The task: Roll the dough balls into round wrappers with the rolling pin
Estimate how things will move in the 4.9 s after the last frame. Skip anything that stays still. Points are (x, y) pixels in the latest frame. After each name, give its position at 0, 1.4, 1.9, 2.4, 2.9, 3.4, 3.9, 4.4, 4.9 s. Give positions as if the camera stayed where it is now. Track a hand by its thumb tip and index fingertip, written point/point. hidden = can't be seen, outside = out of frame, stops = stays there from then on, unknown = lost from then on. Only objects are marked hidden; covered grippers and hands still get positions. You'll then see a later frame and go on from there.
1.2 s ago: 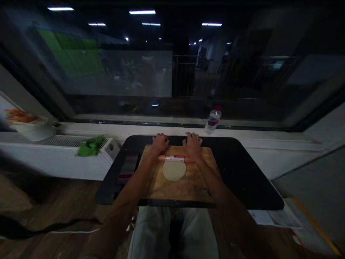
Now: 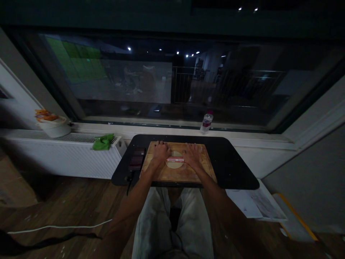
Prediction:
left hand: (168, 147)/(166, 148) (167, 156)/(165, 156) (167, 152)/(164, 152) (164, 143)/(164, 146) (165, 140)/(166, 142) (165, 143)/(165, 145) (165, 149)/(162, 149) (166, 155)/(164, 154) (169, 154)/(166, 155)
right hand: (185, 150)/(186, 143) (185, 157)/(186, 154) (184, 153)/(185, 150) (183, 147)/(185, 145) (183, 144)/(185, 143) (183, 146)/(186, 145) (183, 151)/(185, 145) (184, 156)/(186, 153) (183, 154)/(185, 152)

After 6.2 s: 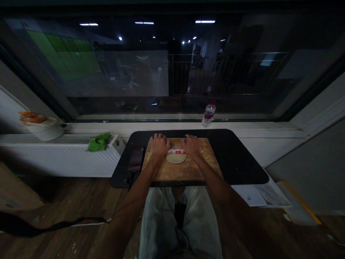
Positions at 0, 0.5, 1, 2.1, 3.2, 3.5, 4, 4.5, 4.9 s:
wooden rolling pin with red and white label: (176, 152) (176, 148) (176, 149) (176, 157) (176, 159) (176, 159) (176, 156) (175, 152) (175, 150)
left hand: (167, 140)/(166, 141) (167, 134)/(167, 136) (166, 136)/(164, 137) (166, 152)/(166, 150) (166, 157)/(166, 151) (167, 155)/(166, 151) (166, 150)/(165, 149) (166, 144)/(165, 143) (165, 139)/(163, 140)
right hand: (183, 139)/(185, 138) (185, 133)/(184, 135) (183, 137)/(185, 135) (185, 151)/(186, 151) (186, 155)/(186, 149) (185, 154)/(186, 149) (184, 147)/(185, 143) (182, 142)/(184, 140) (181, 136)/(184, 137)

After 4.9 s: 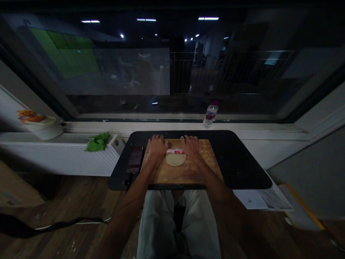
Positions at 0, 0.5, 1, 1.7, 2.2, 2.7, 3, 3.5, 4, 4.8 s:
wooden rolling pin with red and white label: (175, 151) (175, 151) (175, 153) (176, 158) (175, 160) (175, 160) (176, 161) (176, 159) (178, 144) (180, 143)
left hand: (165, 140)/(164, 140) (165, 139)/(163, 140) (166, 147)/(164, 147) (165, 155)/(165, 150) (164, 158)/(165, 153) (165, 161)/(165, 156) (165, 162)/(166, 156) (165, 158)/(165, 152) (168, 154)/(165, 146) (180, 167)/(180, 147)
right hand: (182, 137)/(184, 138) (182, 136)/(184, 137) (182, 145)/(185, 142) (185, 154)/(185, 150) (185, 157)/(185, 152) (185, 160)/(185, 153) (185, 161)/(185, 154) (186, 158)/(185, 150) (193, 154)/(190, 147) (195, 154)/(194, 147)

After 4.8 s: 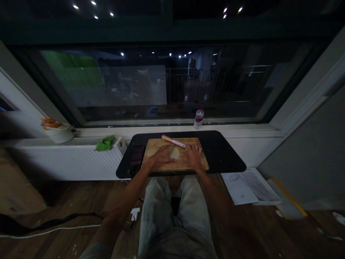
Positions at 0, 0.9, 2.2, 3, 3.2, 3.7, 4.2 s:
wooden rolling pin with red and white label: (175, 142) (171, 150) (171, 153) (171, 154) (171, 155) (171, 157) (171, 158)
left hand: (175, 160)/(175, 145) (161, 145)/(162, 144) (163, 147)/(162, 144) (162, 150)/(163, 148) (162, 151)/(162, 150) (162, 153)/(162, 150) (161, 155)/(162, 150)
right hand: (188, 149)/(186, 144) (181, 154)/(177, 148) (179, 147)/(179, 141) (181, 149)/(181, 146) (181, 150)/(180, 148) (182, 151)/(182, 148) (181, 154)/(182, 148)

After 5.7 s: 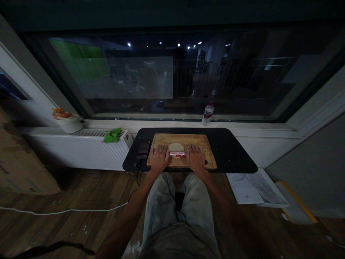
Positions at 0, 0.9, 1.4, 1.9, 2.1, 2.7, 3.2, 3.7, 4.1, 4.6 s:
wooden rolling pin with red and white label: (177, 154) (177, 149) (177, 146) (177, 146) (177, 148) (177, 150) (177, 152) (177, 149) (179, 137) (180, 137)
left hand: (168, 151)/(168, 146) (168, 142)/(168, 142) (168, 137)/(167, 138) (168, 137)/(168, 137) (169, 139)/(168, 139) (168, 146)/(169, 145) (168, 149)/(169, 145) (165, 144)/(163, 137) (182, 152)/(171, 140) (181, 158)/(180, 142)
right hand: (188, 151)/(188, 145) (186, 142)/(186, 138) (184, 135)/(185, 133) (184, 137)/(186, 133) (185, 140)/(186, 135) (186, 145)/(186, 141) (185, 148)/(187, 143) (185, 151)/(183, 146) (189, 147)/(190, 140) (190, 146)/(190, 140)

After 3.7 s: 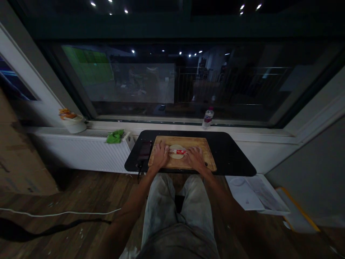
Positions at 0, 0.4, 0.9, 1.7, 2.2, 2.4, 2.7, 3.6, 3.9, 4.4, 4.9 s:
wooden rolling pin with red and white label: (177, 152) (180, 140) (180, 140) (176, 144) (177, 149) (177, 149) (177, 150) (178, 153) (178, 154) (179, 155) (179, 157)
left hand: (166, 146)/(164, 140) (183, 154)/(172, 143) (181, 161)/(180, 145) (168, 145)/(169, 143) (169, 144)/(170, 144) (168, 144)/(169, 143) (167, 145)/(170, 142) (171, 148)/(171, 146) (170, 149)/(171, 147) (170, 153)/(171, 149) (170, 155)/(171, 151)
right hand: (186, 154)/(183, 149) (189, 150)/(191, 143) (190, 148)/(191, 143) (188, 150)/(187, 145) (186, 149)/(183, 146) (186, 144)/(184, 142) (187, 145)/(184, 139) (186, 148)/(186, 143) (187, 149)/(187, 146) (187, 152)/(188, 147) (188, 154)/(188, 149)

